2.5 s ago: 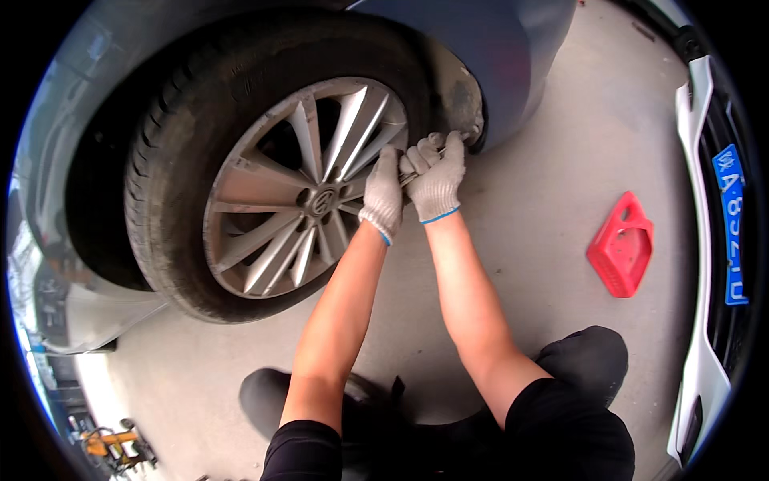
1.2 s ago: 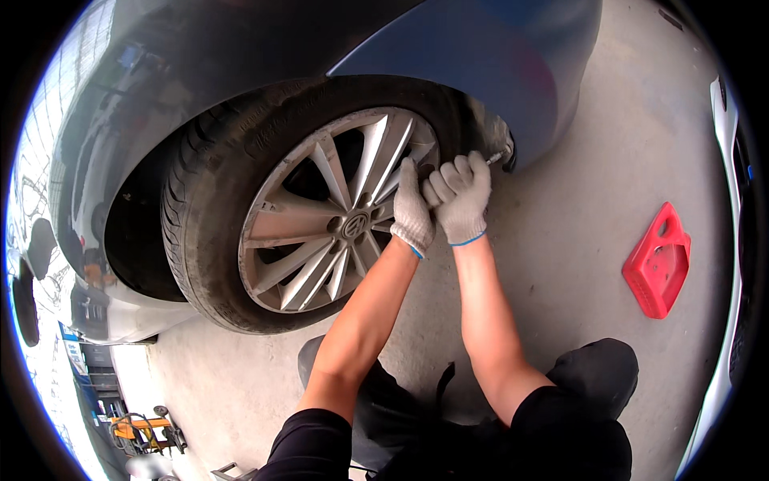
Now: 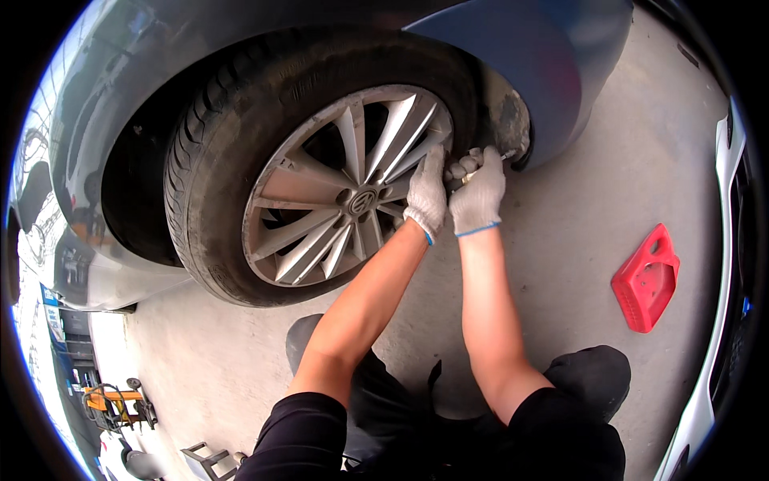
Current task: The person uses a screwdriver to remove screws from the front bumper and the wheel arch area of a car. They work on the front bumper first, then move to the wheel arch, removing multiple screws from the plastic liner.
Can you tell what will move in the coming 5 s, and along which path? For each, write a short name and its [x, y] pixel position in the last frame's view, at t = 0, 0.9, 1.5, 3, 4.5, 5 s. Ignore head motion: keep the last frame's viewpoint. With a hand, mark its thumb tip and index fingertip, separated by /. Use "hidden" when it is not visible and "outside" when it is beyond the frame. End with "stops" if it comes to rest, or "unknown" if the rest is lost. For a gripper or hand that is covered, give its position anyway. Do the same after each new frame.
ratcheting screwdriver with metal shaft: [466, 176] [463, 168] [474, 170] [479, 165] [454, 140] [456, 141]
left hand: [427, 146]/[447, 155] [455, 154]/[467, 173] [474, 179]/[474, 189] [481, 175]/[476, 185] [452, 148]/[457, 171] [455, 148]/[460, 173]
right hand: [492, 147]/[478, 164] [513, 161]/[501, 169] [518, 158]/[540, 175] [521, 154]/[545, 172] [501, 134]/[511, 152] [504, 136]/[514, 154]

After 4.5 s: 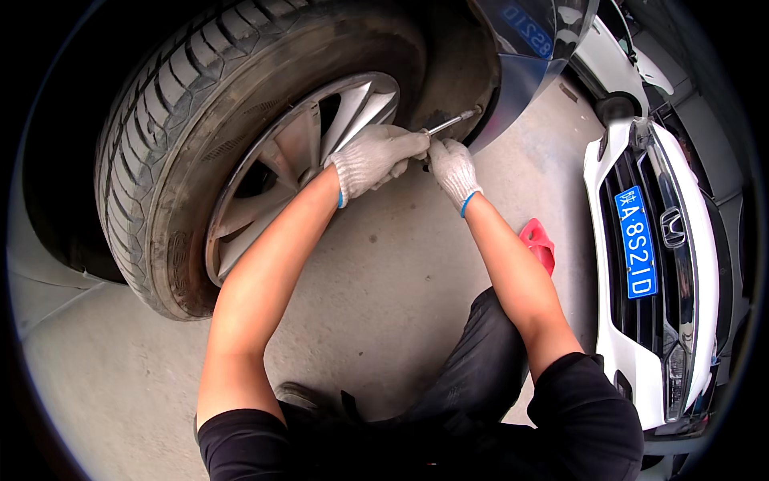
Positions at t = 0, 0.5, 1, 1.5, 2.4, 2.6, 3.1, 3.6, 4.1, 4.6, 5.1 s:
ratcheting screwdriver with metal shaft: [424, 135] [426, 135] [427, 135] [425, 138] [426, 143] [436, 138] [412, 147] [417, 136] [422, 137] [420, 140] [410, 146]
left hand: [427, 140]/[418, 161] [429, 140]/[420, 162] [427, 139]/[421, 162] [424, 138]/[421, 163] [422, 138]/[428, 166] [430, 148]/[411, 149] [379, 107]/[392, 105] [394, 108]/[401, 104] [394, 108]/[403, 104] [389, 105]/[402, 108] [378, 108]/[392, 107]
right hand: [430, 141]/[429, 157] [432, 142]/[433, 158] [431, 143]/[432, 159] [429, 145]/[430, 161] [417, 148]/[422, 157] [425, 141]/[427, 151] [454, 108]/[431, 113] [462, 109]/[438, 132] [461, 108]/[442, 138] [460, 108]/[444, 143] [444, 114]/[428, 132]

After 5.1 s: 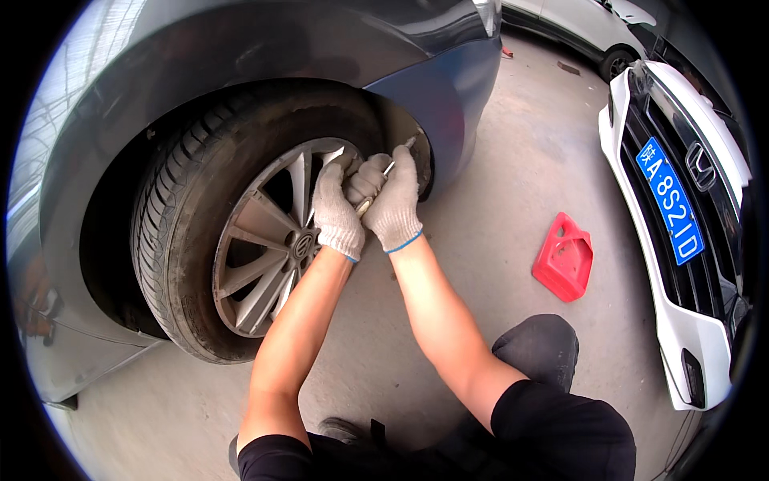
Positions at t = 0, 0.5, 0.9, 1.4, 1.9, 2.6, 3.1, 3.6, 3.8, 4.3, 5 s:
ratcheting screwdriver with metal shaft: [374, 190] [373, 179] [375, 182] [375, 179] [353, 182] [344, 189] [348, 185] [332, 156] [347, 146] [399, 140] [411, 127]
left hand: [333, 167]/[351, 160] [349, 166]/[352, 163] [368, 169]/[374, 187] [361, 172]/[373, 186] [368, 185]/[362, 184] [364, 186]/[357, 193] [362, 189]/[350, 186] [354, 163]/[354, 156] [362, 156]/[359, 143] [403, 145]/[404, 138] [412, 131]/[420, 131]
right hand: [396, 149]/[384, 172] [396, 144]/[377, 166] [389, 114]/[386, 142] [375, 96]/[392, 117] [359, 138]/[378, 151] [386, 154]/[402, 171] [387, 142]/[401, 160] [407, 102]/[413, 127] [403, 102]/[412, 125] [446, 74]/[453, 110] [450, 69]/[457, 104]

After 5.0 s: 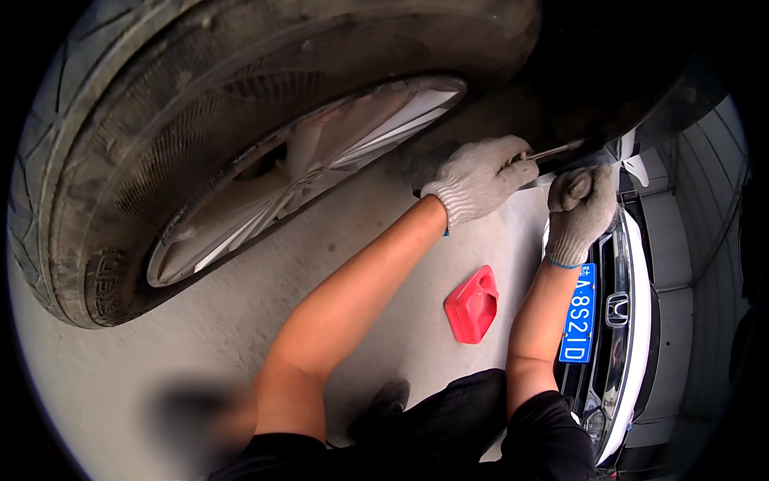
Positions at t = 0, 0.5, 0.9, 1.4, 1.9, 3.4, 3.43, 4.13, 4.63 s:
right hand: [600, 164]/[582, 189] [597, 165]/[579, 186] [600, 164]/[579, 183] [593, 163]/[575, 182] [600, 165]/[580, 185] [595, 152]/[566, 165] [595, 152]/[566, 163] [593, 149]/[569, 159] [591, 146]/[567, 159]

